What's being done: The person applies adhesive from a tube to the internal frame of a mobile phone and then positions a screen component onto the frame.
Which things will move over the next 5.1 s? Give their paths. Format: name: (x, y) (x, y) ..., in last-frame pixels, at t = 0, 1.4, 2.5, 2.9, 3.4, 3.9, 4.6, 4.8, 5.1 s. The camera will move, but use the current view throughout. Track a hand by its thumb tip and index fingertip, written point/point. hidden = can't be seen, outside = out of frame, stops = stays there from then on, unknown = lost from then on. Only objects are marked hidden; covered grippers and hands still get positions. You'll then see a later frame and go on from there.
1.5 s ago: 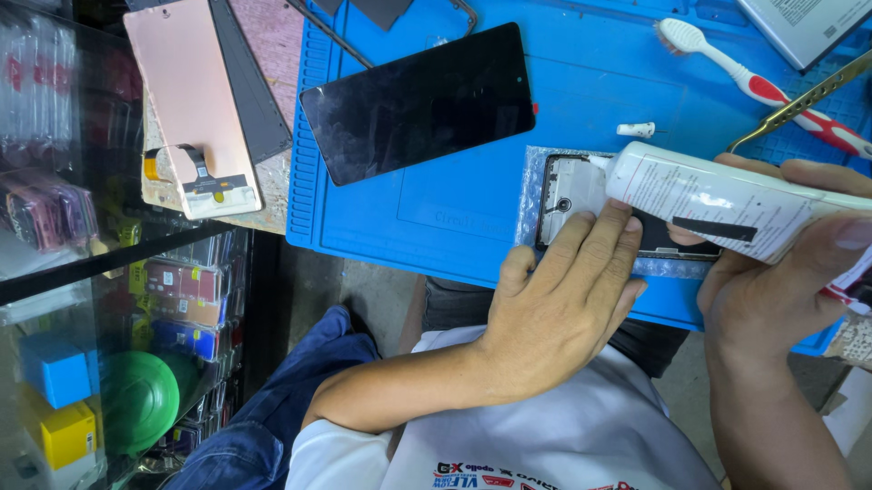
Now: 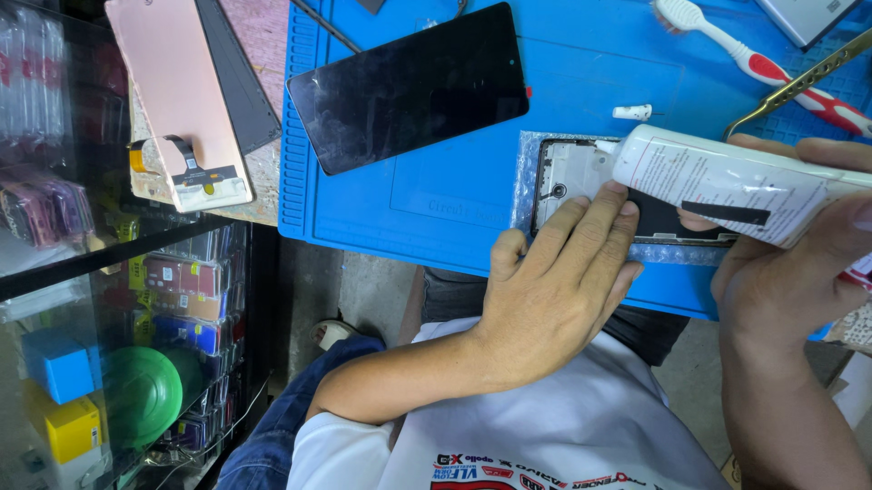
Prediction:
white adhesive tube: (749, 192) (760, 192) (767, 193) (772, 194) (778, 195) (784, 195) (799, 197) (803, 196) (808, 196)
right hand: (855, 224)/(807, 168) (869, 234)/(811, 175) (871, 244)/(812, 186) outside/(818, 180) outside/(826, 171) outside/(838, 171) outside/(850, 175) outside/(852, 171) outside/(853, 172)

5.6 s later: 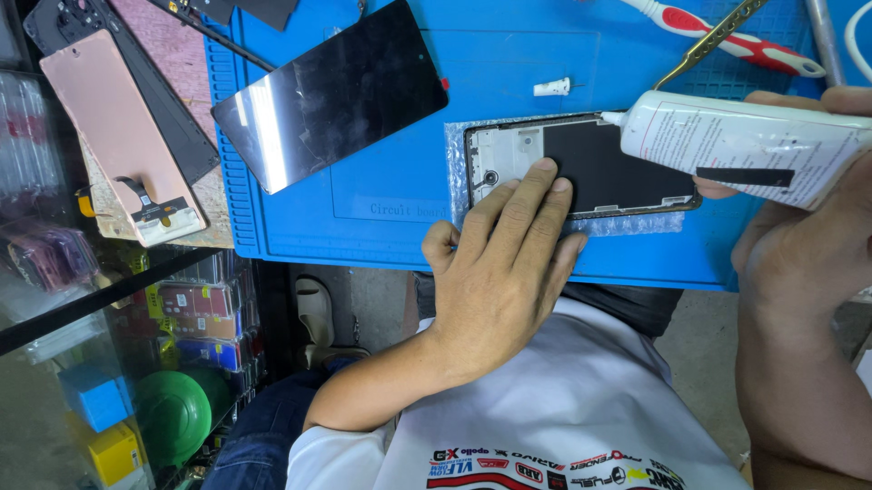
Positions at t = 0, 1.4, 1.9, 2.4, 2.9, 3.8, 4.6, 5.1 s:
white adhesive tube: (758, 150) (792, 147) (806, 147) (820, 147) (832, 147) (852, 145) (867, 142) outside
left hand: (579, 241)/(558, 183) (572, 240)/(553, 181) (573, 240)/(553, 181) (575, 237)/(555, 180) (573, 238)/(553, 180) (574, 237)/(555, 178) (578, 236)/(550, 177) (571, 222)/(549, 176)
right hand: (865, 171)/(809, 119) outside/(845, 131) outside/(861, 129) outside outside outside/(806, 164) outside/(809, 167) outside/(806, 170)

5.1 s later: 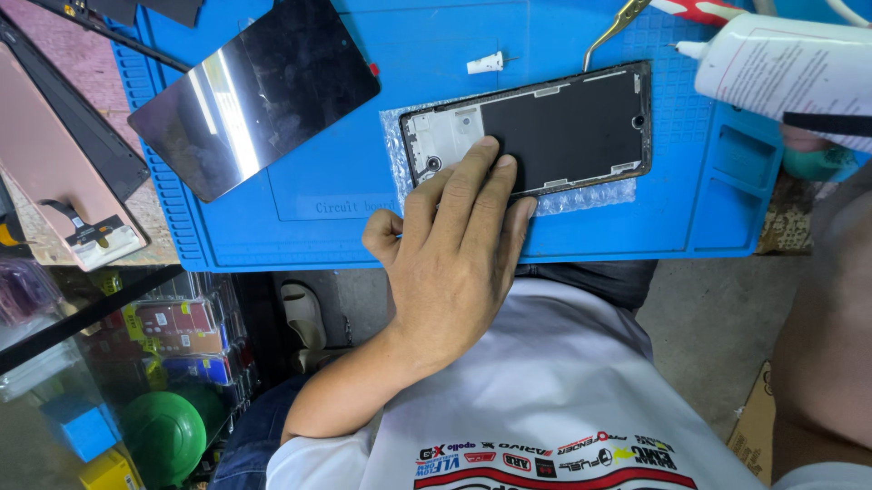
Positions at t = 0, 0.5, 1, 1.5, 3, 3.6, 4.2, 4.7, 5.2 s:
white adhesive tube: (835, 82) (820, 98) (819, 99) (822, 103) (821, 118) (822, 125) (818, 127) (821, 134) (824, 114)
right hand: outside/(770, 120) outside/(772, 123) (871, 142)/(773, 125) (859, 146)/(772, 125) (860, 145)/(785, 122) (861, 153)/(792, 129) (853, 155)/(795, 131) (849, 153)/(797, 126) (853, 152)/(805, 126)

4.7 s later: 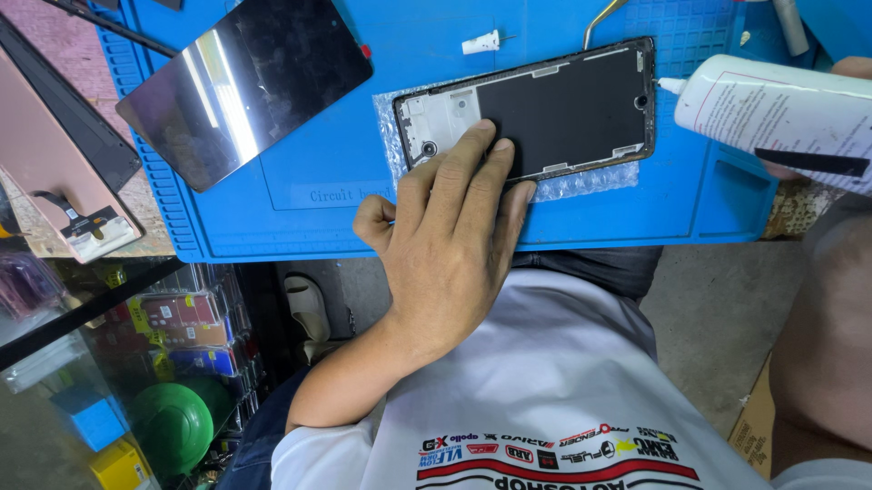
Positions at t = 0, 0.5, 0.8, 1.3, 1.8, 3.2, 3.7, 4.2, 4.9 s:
white adhesive tube: (823, 122) (826, 102) (829, 145) (666, 153) (535, 136) (530, 158) (535, 158) (535, 165) (539, 175)
left hand: (527, 185)/(496, 143) (527, 185)/(497, 144) (524, 188)/(493, 147) (441, 237)/(347, 193) (433, 221)/(380, 184) stops
right hand: (851, 141)/(799, 115) (855, 140)/(806, 115) (869, 145)/(816, 120) (771, 146)/(694, 114) (607, 137)/(582, 92) (602, 165)/(577, 114) (610, 170)/(583, 115) (608, 178)/(585, 122) (602, 178)/(588, 131)

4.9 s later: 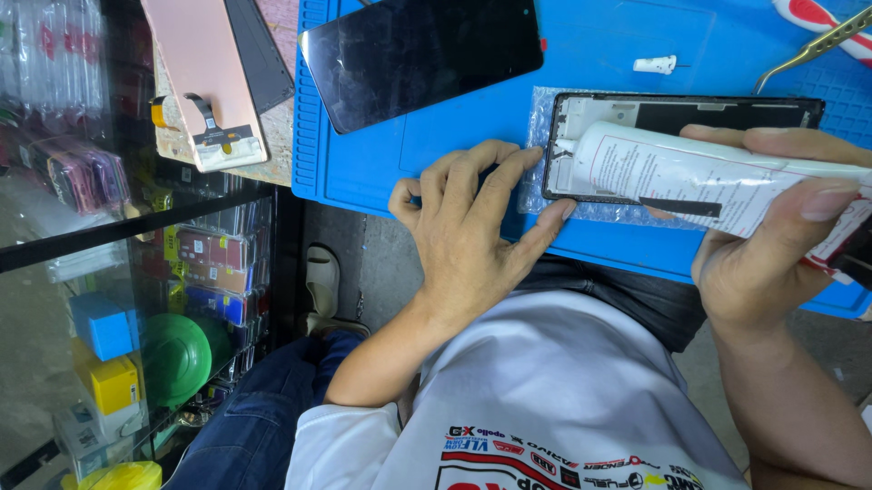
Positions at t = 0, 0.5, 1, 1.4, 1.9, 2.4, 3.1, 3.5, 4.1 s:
white adhesive tube: (713, 184) (710, 194) (707, 206) (707, 209) (708, 211) (709, 217) (708, 220) (711, 220) (708, 204)
left hand: (572, 208)/(532, 155) (561, 209)/(533, 156) (561, 209)/(530, 156) (559, 206)/(530, 155) (561, 206)/(529, 154) (559, 209)/(533, 155) (554, 212)/(530, 156) stops
right hand: (808, 196)/(772, 156) (800, 207)/(774, 166) (789, 218)/(762, 175) (789, 226)/(763, 179) (789, 230)/(763, 180) (798, 231)/(761, 185) (794, 232)/(750, 186) (802, 229)/(750, 195) (794, 195)/(738, 164)

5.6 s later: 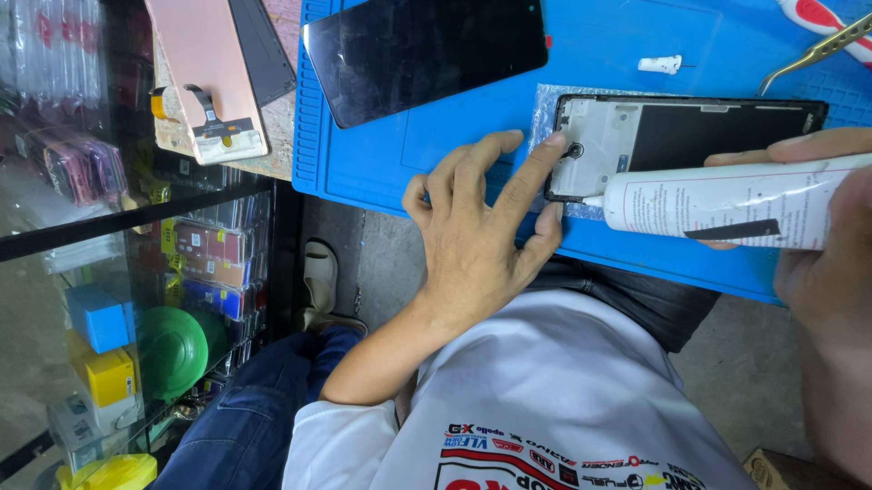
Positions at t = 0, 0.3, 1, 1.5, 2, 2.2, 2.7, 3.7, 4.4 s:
white adhesive tube: (749, 206) (742, 206) (749, 210) (763, 212) (772, 215) (768, 216) (782, 221) (797, 225) (815, 229)
left hand: (555, 210)/(558, 146) (559, 208)/(538, 136) (562, 209)/(551, 140) (558, 212)/(581, 166) (575, 217)/(586, 171) (582, 217)/(584, 172) (583, 214)/(584, 173) (582, 213)/(581, 170) (601, 209)/(574, 168)
right hand: (848, 184)/(776, 152) (837, 192)/(772, 151) (840, 195)/(778, 155) (861, 192)/(792, 160) (871, 192)/(798, 165) (869, 195)/(796, 165) outside/(799, 171) outside/(823, 175) outside/(837, 184)

